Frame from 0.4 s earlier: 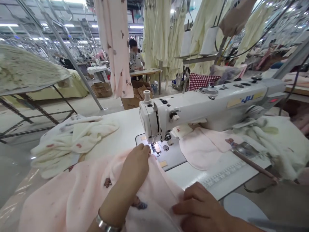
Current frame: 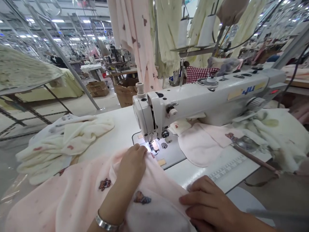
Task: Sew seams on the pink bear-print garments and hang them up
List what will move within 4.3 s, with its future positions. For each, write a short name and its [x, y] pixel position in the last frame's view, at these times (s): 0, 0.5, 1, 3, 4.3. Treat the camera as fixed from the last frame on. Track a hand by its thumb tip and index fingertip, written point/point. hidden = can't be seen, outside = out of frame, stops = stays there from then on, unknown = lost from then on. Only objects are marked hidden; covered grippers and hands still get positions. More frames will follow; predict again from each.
pink bear-print garment: [80, 197] [87, 192] [93, 184] [83, 176] outside
rounded pink pocket piece: [162, 208] [167, 207] [164, 202] [150, 176] hidden
left hand: [144, 152]/[147, 155] [153, 166]/[154, 157] [154, 162]/[154, 151] [139, 153]/[136, 144] unknown
right hand: [194, 214]/[190, 217] [198, 208]/[192, 211] [194, 198]/[189, 201] [159, 167]/[163, 166] [198, 203]/[193, 192]

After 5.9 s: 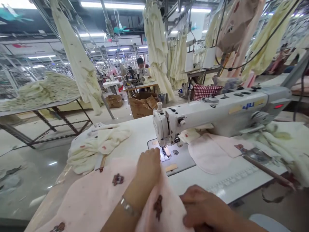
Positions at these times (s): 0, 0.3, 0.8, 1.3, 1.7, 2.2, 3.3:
pink bear-print garment: [101, 200] [117, 185] [126, 176] [129, 175] [134, 178] [133, 179] [119, 159]
left hand: [150, 158]/[155, 159] [160, 159]/[163, 161] [172, 169]/[169, 158] [170, 163]/[171, 163] [182, 194]/[181, 178] [187, 198]/[184, 181] [161, 151]/[159, 150]

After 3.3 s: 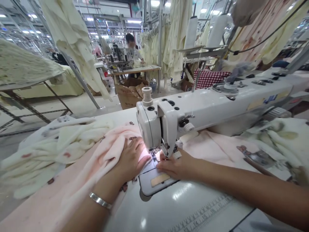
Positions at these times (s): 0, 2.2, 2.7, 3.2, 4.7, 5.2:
pink bear-print garment: [84, 177] hidden hidden outside hidden outside

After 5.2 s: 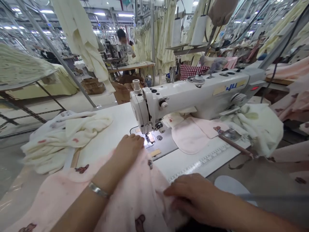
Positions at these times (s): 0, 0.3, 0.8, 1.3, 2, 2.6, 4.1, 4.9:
pink bear-print garment: [113, 200] [93, 188] [96, 185] [94, 178] [103, 170] [104, 167] [93, 153] [99, 155]
left hand: [136, 145]/[136, 149] [142, 143]/[142, 147] [151, 168]/[151, 156] [152, 165]/[152, 152] [149, 153]/[149, 159] [150, 153]/[153, 149] [141, 138]/[141, 137] [146, 152]/[146, 151]
right hand: [171, 209]/[162, 204] [162, 167]/[152, 164] [167, 191]/[164, 186] [157, 138]/[157, 138] [156, 133]/[157, 133] [156, 133]/[157, 133] [155, 145]/[152, 143] [154, 152]/[154, 152]

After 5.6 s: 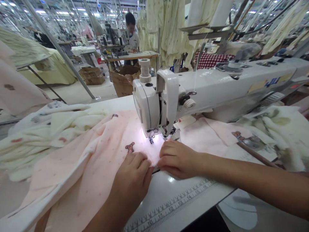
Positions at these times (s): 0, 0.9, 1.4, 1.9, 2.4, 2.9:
pink bear-print garment: [87, 171] [87, 162] [89, 162] [89, 158] [96, 151] [93, 162]
left hand: [149, 166]/[151, 169] [149, 150]/[148, 146] [151, 153]/[155, 156] [153, 153]/[155, 159] [152, 147]/[152, 150] [136, 168]/[135, 157]
right hand: [160, 168]/[157, 167] [156, 158]/[156, 153] [158, 162]/[158, 158] [162, 132]/[160, 142] [163, 140]/[165, 140] [168, 136]/[167, 137]

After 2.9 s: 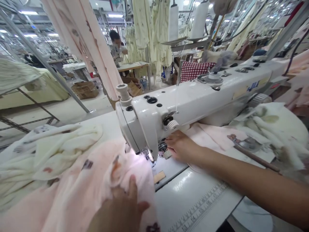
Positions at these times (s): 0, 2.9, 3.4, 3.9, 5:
pink bear-print garment: [82, 193] outside hidden hidden outside
right hand: [164, 149]/[163, 149] [253, 182]/[236, 185] [279, 228]/outside [135, 215]/[125, 222] outside

